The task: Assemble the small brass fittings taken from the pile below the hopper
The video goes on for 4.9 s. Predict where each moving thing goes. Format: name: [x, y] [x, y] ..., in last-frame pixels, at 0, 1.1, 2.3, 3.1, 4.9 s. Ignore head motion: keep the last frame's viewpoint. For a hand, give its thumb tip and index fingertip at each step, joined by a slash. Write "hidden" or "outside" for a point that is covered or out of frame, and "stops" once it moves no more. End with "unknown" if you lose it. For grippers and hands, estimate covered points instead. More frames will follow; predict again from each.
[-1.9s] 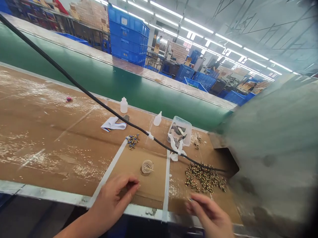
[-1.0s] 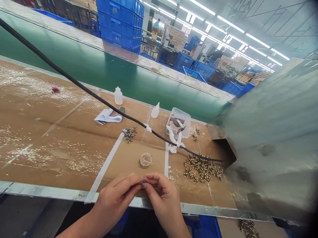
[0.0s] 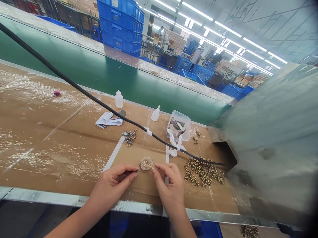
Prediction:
thin wooden toothpick: [149, 166] [145, 173] [146, 173] [151, 167] [149, 165]
right hand: [156, 171]/[155, 166] [156, 174]/[153, 177] [157, 174]/[155, 177] [162, 168]/[160, 170] [183, 174]/[180, 173]

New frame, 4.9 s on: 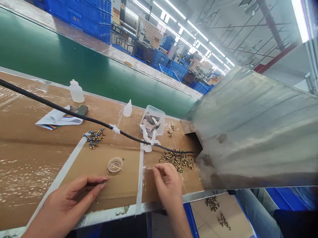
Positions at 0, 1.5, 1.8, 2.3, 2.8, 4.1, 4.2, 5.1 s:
small blue plastic piece: hidden [110, 190] [109, 192] [111, 192] [111, 192] [111, 199] [111, 200] [110, 202]
small brass fitting: hidden [126, 186] [120, 187] [114, 191] [113, 193] [113, 196] [113, 196] [113, 200]
right hand: [156, 170]/[152, 170] [127, 189]/[130, 185] [121, 189]/[122, 186] [115, 195]/[118, 195] [115, 195]/[116, 195] [112, 199]/[115, 202] [112, 199]/[115, 202] [112, 203]/[116, 205]

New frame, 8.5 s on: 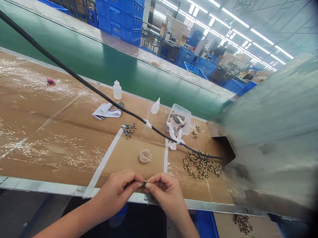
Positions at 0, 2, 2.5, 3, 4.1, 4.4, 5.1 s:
small bunch of brass fittings: hidden hidden [198, 136] [169, 177] [153, 186] [153, 188] [152, 189]
right hand: [146, 185]/[147, 186] [203, 138]/[200, 136] [198, 137]/[197, 137] [172, 179]/[172, 177] [158, 187]/[157, 186] [158, 189]/[155, 190] [157, 189]/[155, 190]

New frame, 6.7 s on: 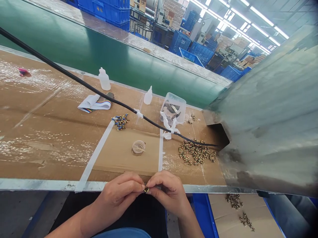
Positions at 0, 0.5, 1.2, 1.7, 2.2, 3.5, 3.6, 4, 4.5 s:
small bunch of brass fittings: [147, 190] [147, 188] [148, 185] [148, 185] [147, 183] [147, 177] [145, 177] stops
left hand: [137, 189]/[143, 195] [137, 188]/[143, 193] [139, 188]/[146, 186] [140, 186]/[145, 188] [141, 183]/[146, 181] [142, 181]/[144, 173] [142, 179]/[142, 172] [141, 180]/[139, 170] [141, 179]/[140, 170]
right hand: [148, 190]/[147, 189] [150, 189]/[151, 190] [150, 188]/[152, 188] [150, 188]/[151, 187] [150, 186]/[151, 186] [149, 181]/[147, 179] [148, 182]/[145, 180] [147, 181]/[147, 178] [150, 181]/[148, 181]

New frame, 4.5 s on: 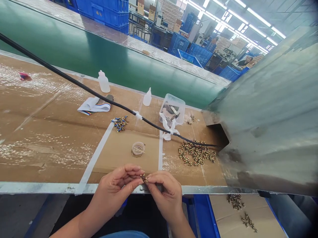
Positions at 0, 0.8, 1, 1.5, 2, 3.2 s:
right hand: [150, 183]/[148, 183] [151, 183]/[148, 185] [151, 183]/[148, 185] [153, 174]/[157, 167] [150, 177]/[151, 170] [148, 179]/[145, 176]

